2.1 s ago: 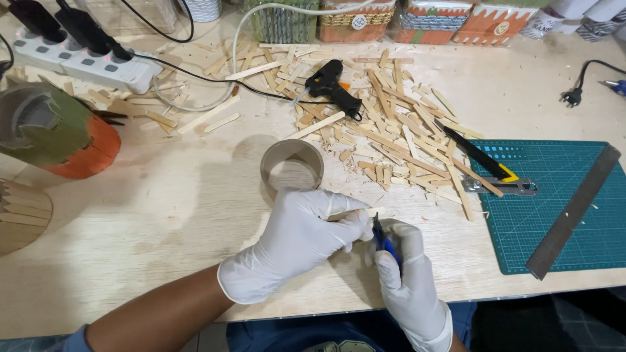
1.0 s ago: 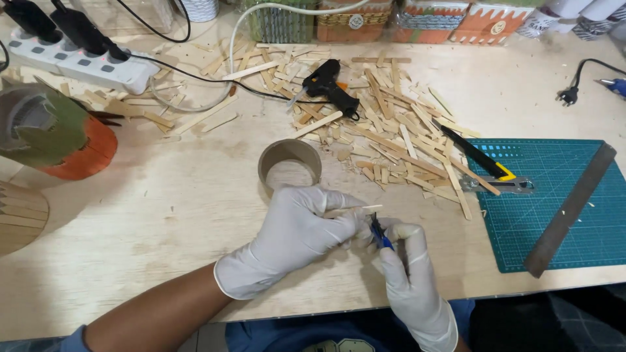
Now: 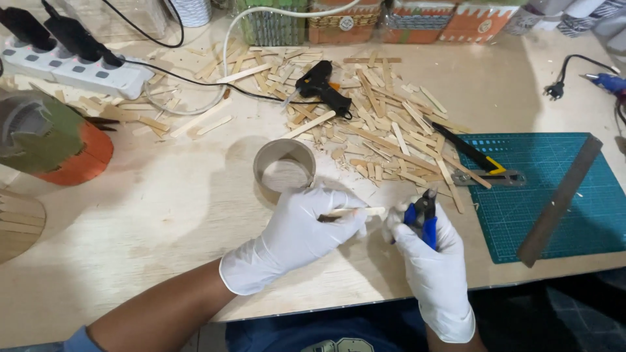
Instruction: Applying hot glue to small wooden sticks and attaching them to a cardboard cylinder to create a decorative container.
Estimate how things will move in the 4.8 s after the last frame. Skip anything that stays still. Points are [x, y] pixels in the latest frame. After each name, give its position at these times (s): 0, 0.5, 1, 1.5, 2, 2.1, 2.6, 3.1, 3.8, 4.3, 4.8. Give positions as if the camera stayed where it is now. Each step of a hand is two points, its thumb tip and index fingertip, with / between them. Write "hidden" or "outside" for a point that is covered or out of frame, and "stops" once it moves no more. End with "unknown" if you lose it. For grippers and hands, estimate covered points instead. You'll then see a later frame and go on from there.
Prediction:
small wooden craft stick with trimmed tip: [356, 211] [377, 230] [364, 207] [359, 207] [359, 212] [360, 213] [363, 221] [361, 224] [359, 208] [376, 209] [358, 194]
blue-handled flush cutters: [424, 217] [424, 240] [403, 236] [387, 237] [391, 243] [392, 243] [393, 250] [392, 252] [414, 203] [420, 203] [411, 201]
left hand: [362, 212]/[367, 207] [371, 223]/[380, 248] [364, 207]/[371, 217] [361, 207]/[370, 216] [362, 212]/[373, 221] [361, 215]/[372, 216] [362, 223]/[374, 221] [359, 226]/[371, 220] [362, 209]/[372, 213] [370, 219]/[374, 197] [358, 202]/[359, 201]
right hand: [394, 222]/[396, 209] [389, 232]/[400, 223] [404, 246]/[404, 242] [390, 248]/[380, 225] [388, 249]/[379, 236] [388, 250]/[379, 247] [379, 251]/[381, 247] [371, 240]/[385, 257] [385, 213]/[382, 201] [393, 209]/[392, 217] [386, 212]/[381, 214]

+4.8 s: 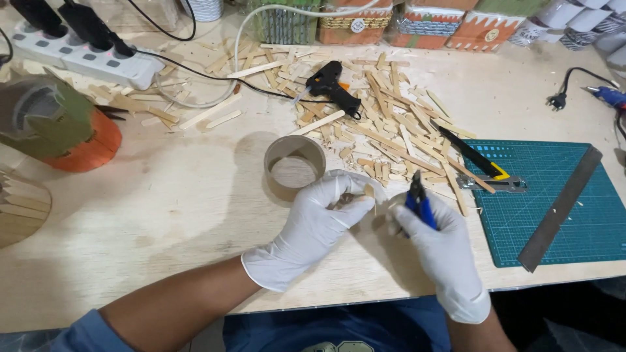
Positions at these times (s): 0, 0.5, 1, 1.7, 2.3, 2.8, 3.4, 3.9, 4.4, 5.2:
small wooden craft stick with trimmed tip: [369, 193] [370, 198] [371, 196] [360, 184] [360, 184] [360, 186] [364, 192] [360, 190] stops
blue-handled flush cutters: [419, 201] [408, 187] [407, 178] [384, 198] [385, 201] [385, 203] [394, 213] [383, 206] [390, 209] [389, 208]
left hand: [368, 200]/[370, 199] [374, 209]/[370, 209] [382, 207]/[378, 197] [365, 193]/[365, 192] [363, 192]/[362, 182] [362, 195]/[360, 188] [365, 200]/[362, 196] [360, 198]/[360, 194] [357, 194]/[356, 191] [359, 198]/[361, 195]
right hand: [394, 212]/[389, 214] [365, 202]/[376, 185] [395, 186]/[390, 176] [387, 204]/[378, 202] [385, 206]/[376, 196] [384, 207]/[378, 200] [386, 212]/[384, 206] [387, 214]/[372, 213] [385, 218]/[393, 203] [386, 212]/[390, 209]

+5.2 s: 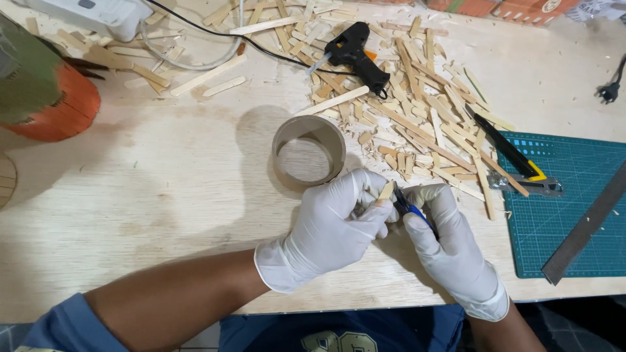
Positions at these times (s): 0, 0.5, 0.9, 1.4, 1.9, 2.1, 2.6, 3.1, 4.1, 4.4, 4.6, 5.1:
small wooden craft stick with trimmed tip: [385, 194] [388, 196] [398, 205] [392, 189] [411, 209] [411, 187] [280, 50] [266, 46] [302, 43] [303, 50] stops
blue-handled flush cutters: [412, 209] [413, 213] [438, 187] [419, 180] [421, 190] stops
black hot glue gun: [355, 56] [355, 56] [355, 56] [355, 56] [355, 56] [355, 56] [355, 56] [361, 41] [368, 57] [365, 61] stops
left hand: [385, 202]/[388, 198] [384, 204]/[390, 197] [395, 217]/[393, 208] [389, 191]/[397, 190] [408, 204]/[423, 209] [403, 212]/[400, 192] [279, 65]/[274, 56] [269, 69]/[271, 67] [299, 62]/[301, 63] [302, 65]/[302, 69] stops
right hand: [410, 217]/[414, 210] [405, 217]/[404, 203] [429, 190]/[416, 205] [402, 197]/[430, 160] [407, 190]/[414, 186] [406, 176]/[415, 175] [385, 84]/[397, 65] [363, 60]/[373, 48] [360, 81]/[367, 100] [358, 87]/[365, 106] stops

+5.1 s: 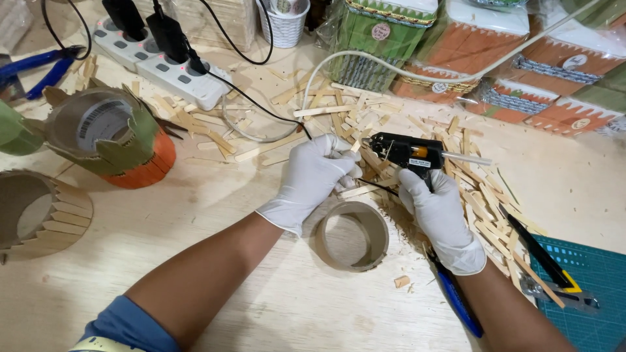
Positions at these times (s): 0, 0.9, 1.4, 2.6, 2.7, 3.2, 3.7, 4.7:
small wooden craft stick with trimmed tip: [357, 144] [356, 144] [353, 144] [454, 194] [481, 227] [529, 322] [465, 307] [420, 312]
black hot glue gun: [408, 154] [404, 156] [397, 159] [398, 144] stops
short cardboard cylinder: [352, 237] [352, 237] [352, 237] [352, 237] [352, 237] [352, 238] [368, 244] [408, 292]
left hand: [352, 157]/[353, 154] [353, 158]/[354, 154] [351, 158]/[353, 155] [433, 216]/[431, 213] [453, 255]/[451, 246] [365, 302]/[370, 249] [390, 281]/[361, 277] [424, 342]/[413, 311]
right hand: [400, 174]/[403, 187] [391, 173]/[398, 185] [390, 176]/[396, 186] [440, 222]/[454, 197] [458, 254]/[468, 230] [510, 329]/[503, 318] [459, 336]/[471, 311] [440, 329]/[451, 329]

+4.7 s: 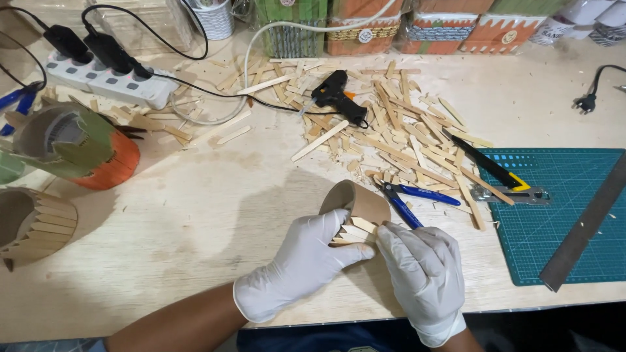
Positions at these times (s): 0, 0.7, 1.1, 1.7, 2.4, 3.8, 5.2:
small wooden craft stick with trimmed tip: [365, 226] [361, 225] [366, 229] [363, 230] [359, 237] [347, 214] [353, 233]
left hand: [372, 249]/[364, 229] [360, 229]/[366, 220] [358, 231]/[359, 222] [359, 235]/[362, 230] [365, 238]/[369, 245] [340, 210]/[335, 220] [356, 236]/[323, 244]
right hand: [389, 238]/[386, 229] [387, 231]/[384, 227] [402, 235]/[400, 224] [385, 245]/[386, 234] [379, 246]/[389, 256] [411, 237]/[415, 237] [375, 243]/[382, 248]

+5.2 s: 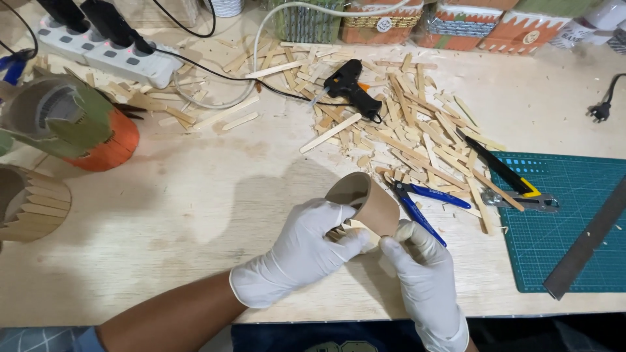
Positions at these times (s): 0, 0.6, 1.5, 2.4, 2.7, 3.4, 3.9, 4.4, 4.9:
small wooden craft stick with trimmed tip: [365, 229] [345, 187] hidden hidden hidden hidden hidden hidden hidden
short cardboard cylinder: [363, 211] [330, 178] [316, 168] [339, 184] [337, 193] stops
short pale wooden craft stick: hidden hidden hidden hidden hidden hidden [447, 130] [457, 122] [446, 131]
left hand: [368, 233]/[334, 239] [342, 195]/[340, 204] [310, 230]/[326, 185] [351, 227]/[353, 203] [341, 119]/[336, 116] [285, 79]/[293, 87] [281, 76]/[299, 87] stops
right hand: [384, 240]/[391, 245] [409, 237]/[387, 235] [475, 272]/[447, 285] [490, 132]/[474, 136] [496, 127]/[485, 119] [432, 159]/[441, 139] [440, 141]/[446, 139] [455, 131]/[454, 119] [451, 126]/[445, 122]

